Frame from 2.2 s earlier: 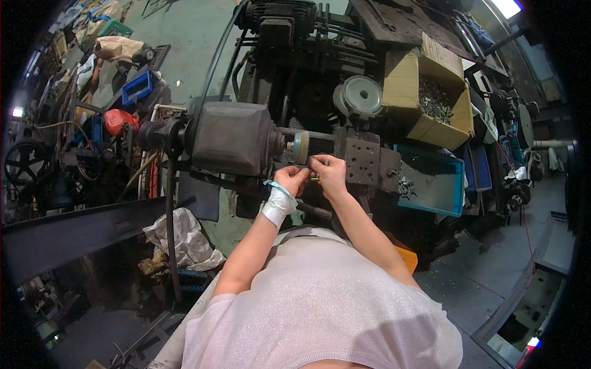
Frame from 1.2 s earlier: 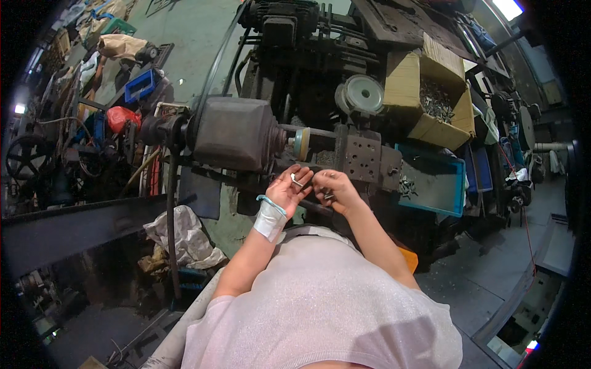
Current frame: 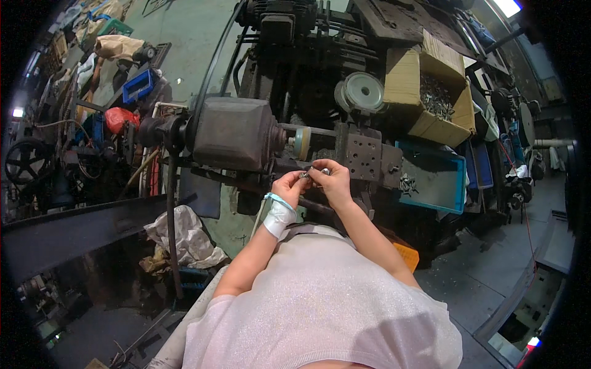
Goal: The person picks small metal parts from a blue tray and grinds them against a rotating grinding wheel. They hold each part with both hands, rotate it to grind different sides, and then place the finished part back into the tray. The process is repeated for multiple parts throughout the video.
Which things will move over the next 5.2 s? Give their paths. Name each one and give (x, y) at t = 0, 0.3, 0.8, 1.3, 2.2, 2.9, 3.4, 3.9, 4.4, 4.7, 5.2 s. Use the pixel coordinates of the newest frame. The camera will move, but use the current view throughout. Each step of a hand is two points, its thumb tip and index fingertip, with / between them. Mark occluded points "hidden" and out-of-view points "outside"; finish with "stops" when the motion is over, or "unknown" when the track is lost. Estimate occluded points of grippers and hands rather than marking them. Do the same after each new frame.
small metal part: (305, 174) (306, 169) (305, 162) (307, 162) (311, 165) (307, 161) (325, 178) (341, 189) hidden hidden hidden
handful of small metal parts: (317, 184) (318, 180) (314, 172) (315, 171) (318, 175) (314, 169) (339, 192) (353, 207) (395, 185) (458, 114) hidden
left hand: (305, 178)/(307, 174) (306, 172)/(309, 174) (306, 164)/(308, 170) (307, 164)/(309, 170) (309, 167)/(309, 170) (306, 163)/(307, 167) (323, 184)/(320, 179) (335, 192)/(337, 190) (331, 196)/(334, 193) (316, 198)/(318, 197) (284, 207)/(285, 207)
right hand: (312, 170)/(313, 167) (312, 164)/(312, 163) (311, 155)/(310, 156) (312, 155)/(311, 153) (314, 158)/(313, 158) (311, 152)/(309, 152) (335, 173)/(331, 170) (351, 181)/(349, 188) (401, 165)/(397, 170) (478, 112)/(464, 110) (406, 181)/(410, 170)

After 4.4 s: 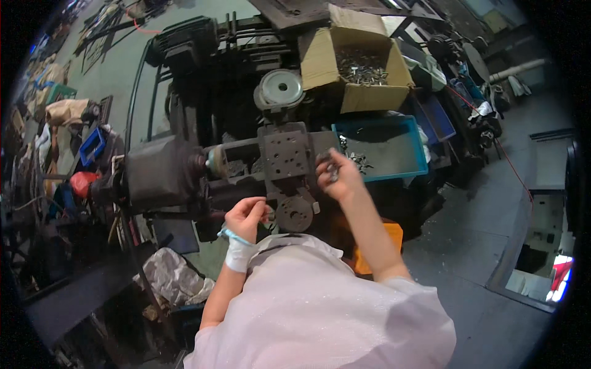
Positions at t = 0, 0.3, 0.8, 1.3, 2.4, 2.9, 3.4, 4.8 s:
handful of small metal parts: (331, 171) (388, 76) hidden hidden hidden hidden hidden hidden
handful of small metal parts: (357, 161) (357, 161) (357, 161) (350, 150) (353, 161) (349, 160) (353, 162) (385, 154)
left hand: (260, 203)/(264, 200) (248, 209)/(251, 207) (226, 225)/(228, 225) (228, 236)/(230, 237) (234, 229)/(237, 230) (233, 236)/(235, 236) (232, 239)/(234, 239) (234, 226)/(236, 226)
right hand: (332, 149)/(329, 156) (408, 66)/(395, 70) (358, 162)/(359, 149) (348, 158)/(346, 150) (352, 172)/(345, 153) (346, 167)/(343, 158) (351, 175)/(345, 165) (387, 145)/(383, 145)

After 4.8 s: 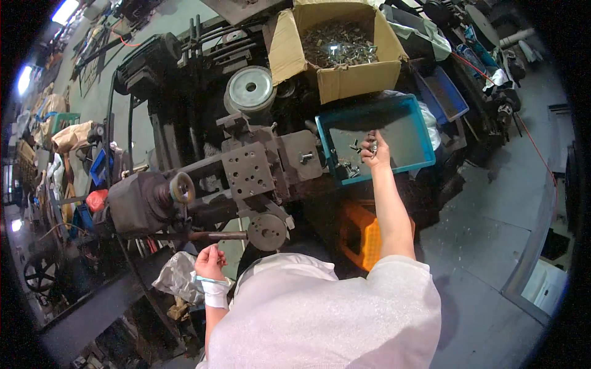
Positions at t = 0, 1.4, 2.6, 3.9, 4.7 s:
handful of small metal parts: (372, 147) (216, 253) hidden hidden hidden
small metal part: hidden (222, 223) (209, 218) (209, 196) (210, 201)
left hand: (212, 247)/(215, 246) (205, 229)/(216, 224) (210, 220)/(213, 218) (209, 199)/(214, 201) (208, 205)/(214, 208)
right hand: (379, 131)/(373, 132) (218, 210)/(218, 220) (211, 214)/(215, 212) (208, 187)/(210, 190) (209, 194)/(210, 194)

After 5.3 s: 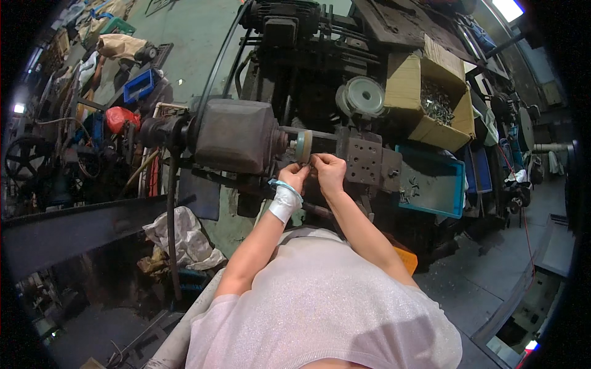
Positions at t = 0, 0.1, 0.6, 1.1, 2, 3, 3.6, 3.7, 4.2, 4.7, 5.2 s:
small metal part: hidden hidden hidden (312, 180) (309, 165) (311, 172) (309, 166) (309, 166) hidden hidden hidden
small metal part: hidden hidden hidden hidden hidden hidden hidden hidden hidden (312, 185) (309, 173)
left hand: (308, 167)/(308, 171) (308, 166)/(309, 170) (292, 170)/(309, 174) (304, 179)/(310, 179) (310, 169)/(309, 173) (306, 174)/(309, 180) (310, 169)/(310, 174) (310, 168)/(310, 173) (282, 167)/(312, 178) (302, 179)/(313, 182) (312, 179)/(313, 180)
right hand: (314, 156)/(311, 157) (314, 155)/(312, 156) (315, 182)/(314, 180) (315, 183)/(312, 186) (314, 158)/(314, 159) (316, 165)/(314, 164) (314, 156)/(312, 156) (314, 156)/(312, 155) (324, 178)/(322, 176) (316, 179)/(314, 178) (315, 165)/(314, 167)

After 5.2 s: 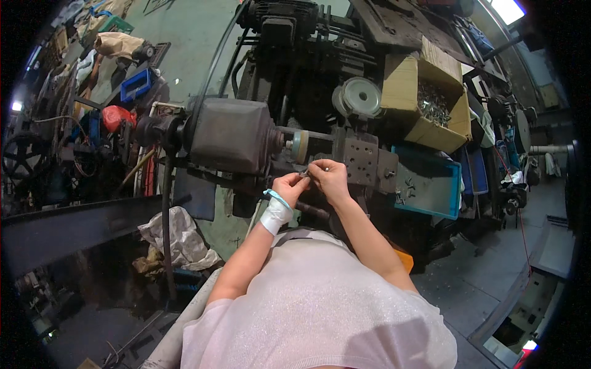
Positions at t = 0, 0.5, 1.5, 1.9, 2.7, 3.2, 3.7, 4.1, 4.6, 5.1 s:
small metal part: hidden hidden hidden hidden hidden (311, 179) (310, 181) (307, 170) (303, 166) (308, 166)
left hand: (308, 179)/(309, 180) (308, 170)/(306, 177) (307, 171)/(306, 177) (304, 167)/(304, 173) (287, 168)/(302, 175) (308, 186)/(309, 175) (306, 185)/(309, 188) (304, 174)/(304, 177) (303, 166)/(302, 175) (299, 170)/(303, 180)
right hand: (310, 165)/(310, 167) (309, 156)/(308, 159) (312, 162)/(311, 162) (310, 157)/(309, 157) (300, 198)/(300, 189) (314, 177)/(313, 185) (315, 176)/(314, 175) (310, 166)/(311, 165) (308, 158)/(309, 158) (314, 162)/(313, 161)

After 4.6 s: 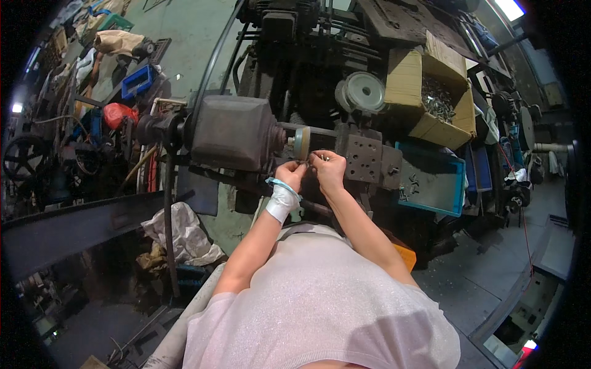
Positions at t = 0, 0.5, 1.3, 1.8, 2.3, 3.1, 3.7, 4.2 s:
small metal part: hidden hidden hidden hidden hidden (306, 178) (304, 165) (304, 163)
left hand: (305, 162)/(305, 171) (302, 167)/(306, 176) (305, 164)/(305, 167) (303, 163)/(306, 168) (288, 166)/(303, 169) (304, 182)/(305, 171) (305, 169)/(306, 172) (306, 166)/(306, 168)
right hand: (310, 155)/(311, 154) (316, 159)/(315, 157) (311, 156)/(312, 154) (312, 156)/(311, 153) (301, 192)/(302, 185) (316, 182)/(319, 177) (312, 158)/(313, 158) (312, 155)/(311, 154)

